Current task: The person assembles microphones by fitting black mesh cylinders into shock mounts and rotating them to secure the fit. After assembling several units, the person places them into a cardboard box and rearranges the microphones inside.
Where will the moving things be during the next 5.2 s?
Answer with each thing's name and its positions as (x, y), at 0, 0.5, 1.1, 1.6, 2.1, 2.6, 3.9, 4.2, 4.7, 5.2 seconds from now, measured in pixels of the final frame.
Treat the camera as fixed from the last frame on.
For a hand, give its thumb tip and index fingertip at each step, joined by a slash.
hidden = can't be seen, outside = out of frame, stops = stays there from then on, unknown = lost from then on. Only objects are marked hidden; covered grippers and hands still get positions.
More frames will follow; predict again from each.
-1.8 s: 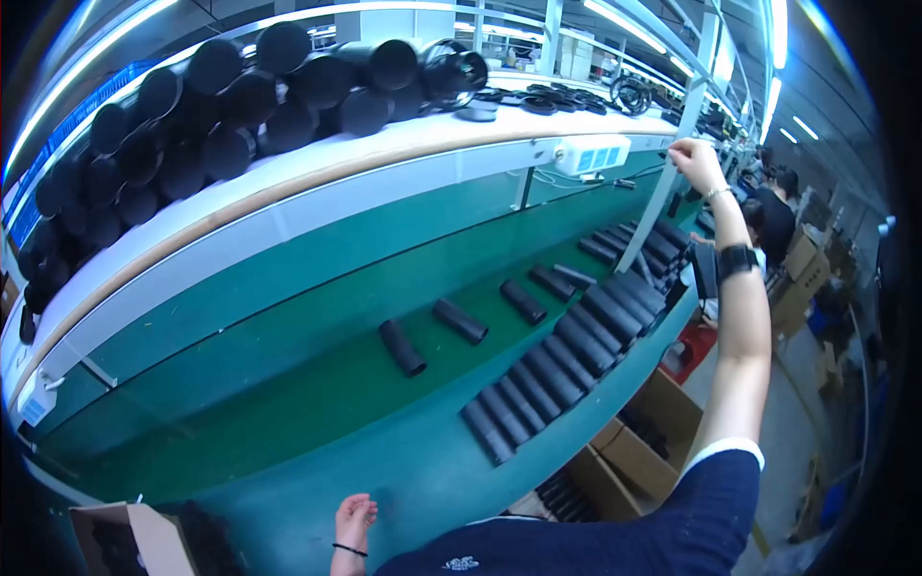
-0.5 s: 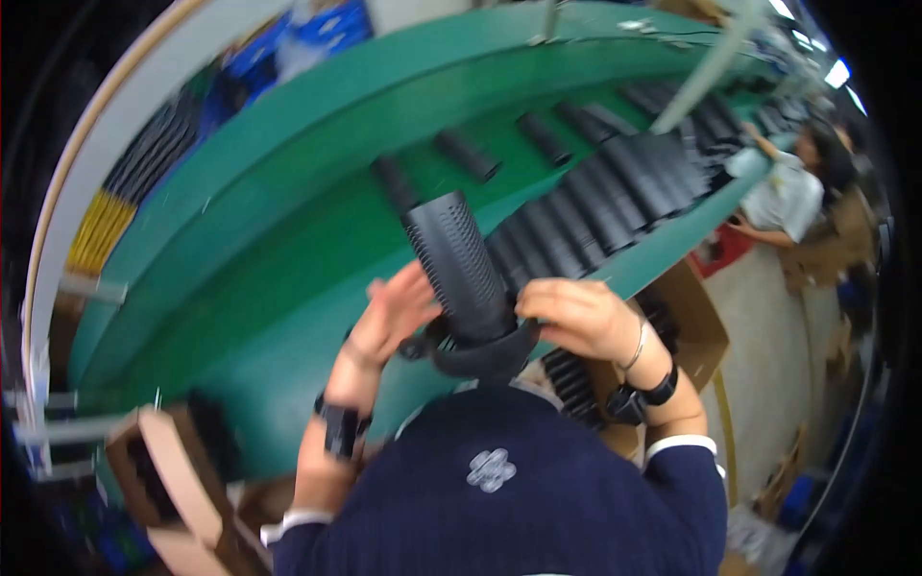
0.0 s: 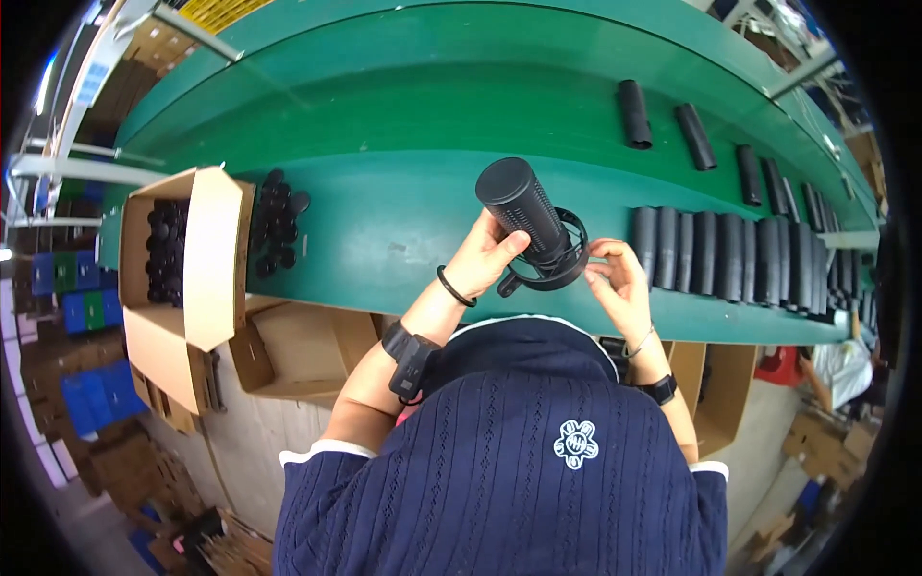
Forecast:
black mesh microphone with shock mount: (533, 225) (499, 213) (524, 210) (528, 216) (500, 214) (508, 224) (506, 220) (512, 224) stops
left hand: (524, 236)/(527, 198) (484, 223)/(489, 185) (521, 221)/(507, 178) (525, 231)/(511, 185) (463, 198)/(505, 204) (498, 211)/(505, 235) (501, 221)/(500, 223) (511, 244)/(511, 231) (518, 245)/(511, 234) (505, 233)/(496, 226)
right hand: (587, 278)/(596, 251) (534, 270)/(551, 218) (545, 265)/(558, 218) (546, 263)/(557, 218) (527, 250)/(541, 213) (520, 255)/(536, 223) (516, 235)/(533, 208) (527, 247)/(543, 223) (530, 262)/(539, 227) (524, 262)/(532, 225)

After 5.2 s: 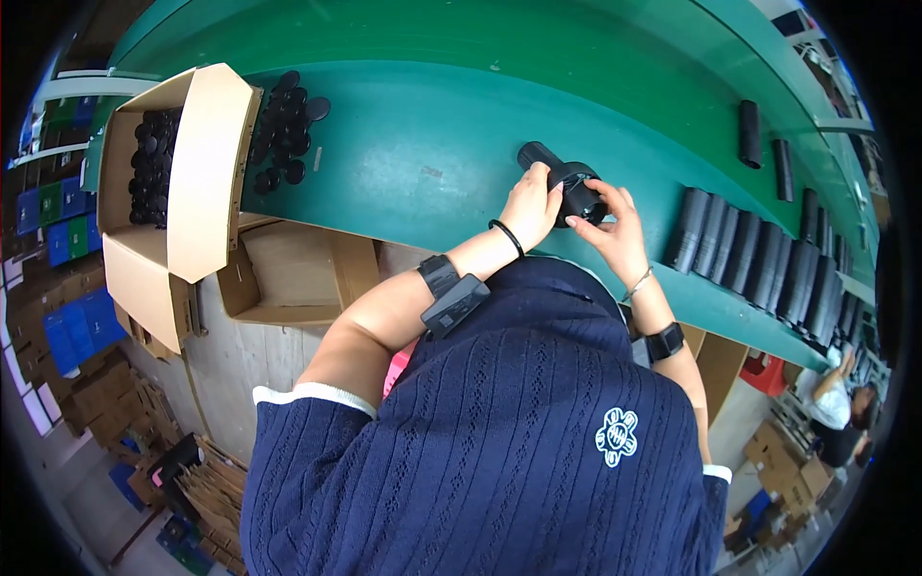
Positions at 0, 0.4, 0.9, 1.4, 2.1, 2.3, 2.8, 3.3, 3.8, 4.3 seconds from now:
black mesh microphone with shock mount: (566, 184) (565, 184) (565, 180) (571, 175) (575, 169) (573, 170) (560, 164) (563, 172) (561, 156) (578, 174)
left hand: (558, 187)/(548, 177) (561, 203)/(552, 180) (556, 200)/(546, 174) (566, 201)/(558, 169) (558, 179)/(554, 172) (548, 166)/(552, 167) (536, 138)/(544, 146) (540, 148)/(547, 156) (584, 179)/(576, 146) (603, 216)/(587, 155)
right hand: (573, 223)/(589, 186) (575, 223)/(591, 188) (579, 208)/(597, 180) (595, 189)/(599, 167) (613, 173)/(608, 173) (603, 171)/(598, 176) (578, 154)/(578, 147) (574, 169)/(580, 158) (592, 209)/(605, 171) (612, 206)/(619, 178)

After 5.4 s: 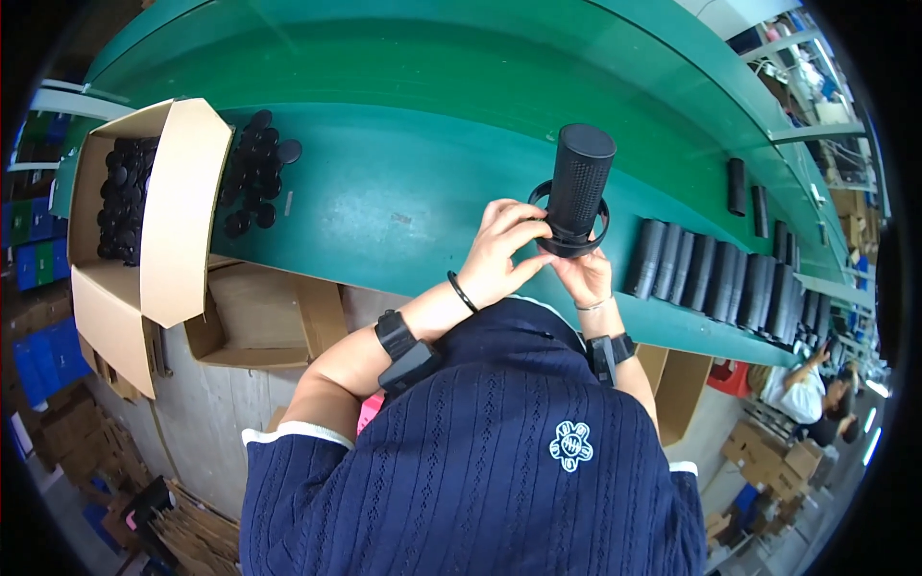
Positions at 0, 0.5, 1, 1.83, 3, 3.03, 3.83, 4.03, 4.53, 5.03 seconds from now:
black mesh microphone with shock mount: (576, 192) (576, 197) (531, 221) (555, 214) (544, 190) (543, 185) (599, 201) (575, 183) (545, 219) (554, 214)
left hand: (548, 260)/(548, 234) (546, 259)/(549, 235) (522, 224)/(517, 215) (529, 189)/(530, 199) (542, 222)/(539, 205) (543, 227)/(541, 209) (568, 255)/(590, 246) (564, 249)/(576, 228) (535, 215)/(540, 223) (548, 214)/(546, 211)
right hand: (587, 255)/(568, 209) (592, 255)/(566, 218) (554, 233)/(563, 218) (573, 214)/(579, 197) (583, 212)/(580, 206) (585, 213)/(583, 205) (608, 238)/(590, 196) (606, 233)/(593, 203) (564, 232)/(568, 216) (570, 232)/(576, 213)

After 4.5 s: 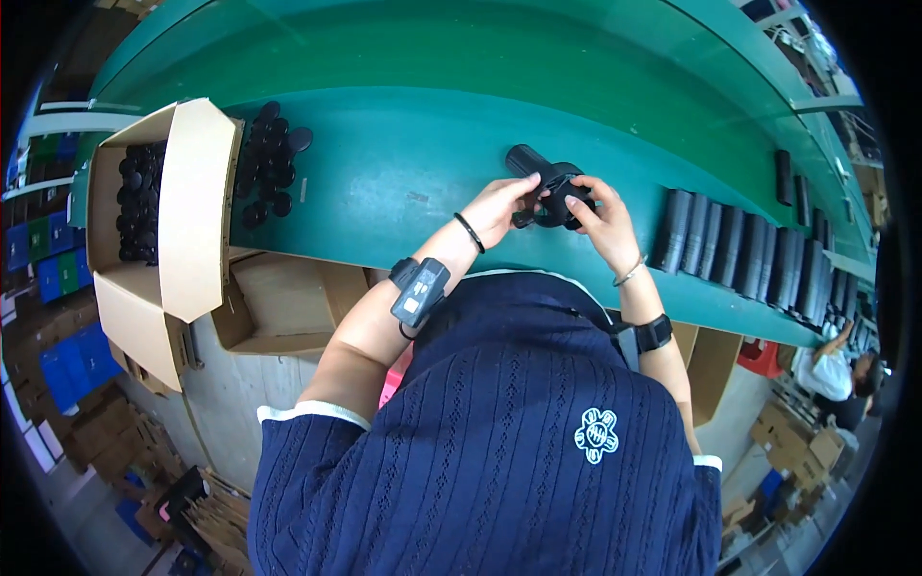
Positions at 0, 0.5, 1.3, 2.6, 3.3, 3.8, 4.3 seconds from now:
left hand: (539, 183)/(545, 192) (552, 182)/(552, 179) (551, 194)/(537, 183) (544, 193)/(539, 166) (543, 190)/(542, 162) (550, 207)/(535, 171) (549, 195)/(536, 167)

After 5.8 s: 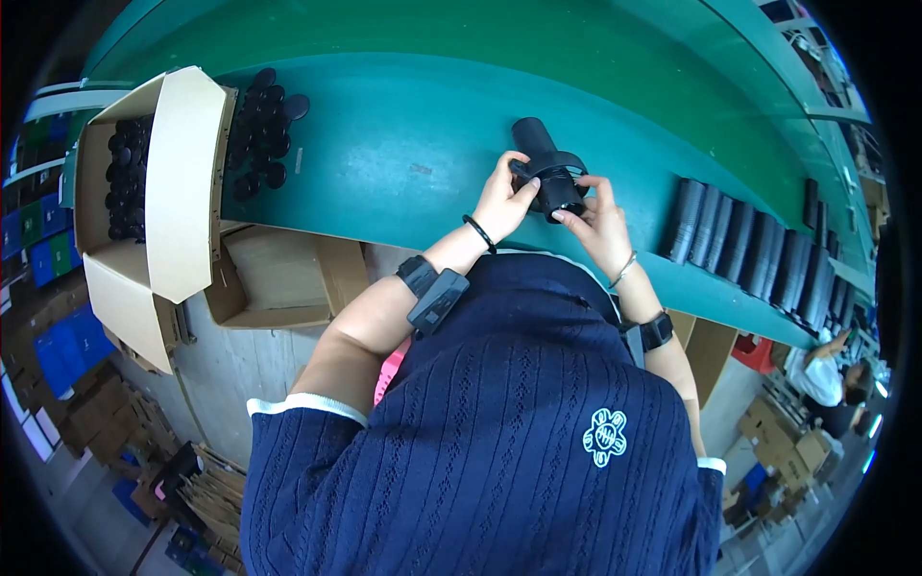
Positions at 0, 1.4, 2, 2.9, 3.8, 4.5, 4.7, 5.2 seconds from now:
left hand: (537, 181)/(527, 159) (547, 188)/(523, 163) (551, 190)/(528, 163) (544, 167)/(552, 167) (556, 174)/(558, 176) (578, 214)/(549, 158) stops
right hand: (560, 212)/(579, 182) (563, 207)/(575, 170) (566, 209)/(578, 171) (571, 197)/(581, 165) (592, 180)/(589, 167) (590, 204)/(589, 195) (593, 192)/(591, 182) (598, 191)/(595, 181)

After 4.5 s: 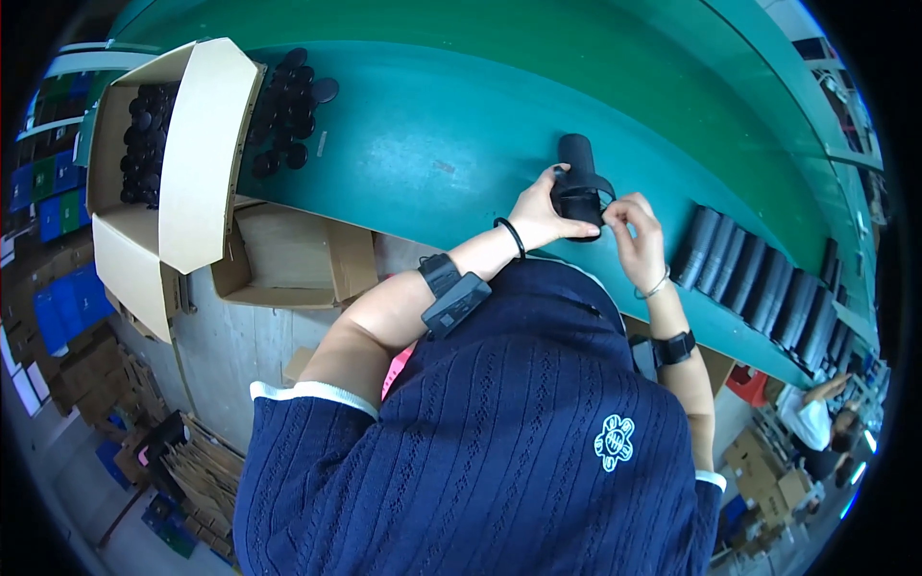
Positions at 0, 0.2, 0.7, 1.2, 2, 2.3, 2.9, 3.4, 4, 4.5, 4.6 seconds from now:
black mesh microphone with shock mount: (579, 186) (580, 183) (583, 187) (585, 186) (580, 189) (580, 188) (588, 174) (594, 165) (601, 159) (590, 158) (582, 158)
left hand: (596, 229)/(573, 170) (591, 227)/(564, 167) (596, 223)/(570, 171) (597, 227)/(573, 169) (588, 243)/(565, 178) (586, 237)/(566, 175) (583, 211)/(568, 161) (570, 156)/(575, 155) (581, 154)/(582, 149) (582, 192)/(575, 152) (588, 210)/(560, 144)
right hand: (609, 220)/(609, 212) (613, 209)/(612, 199) (617, 209)/(616, 198) (618, 209)/(618, 200) (584, 233)/(599, 216) (586, 225)/(596, 216) (612, 211)/(618, 179) (620, 174)/(619, 167) (630, 169)/(626, 164) (616, 201)/(622, 175) (609, 204)/(612, 179)

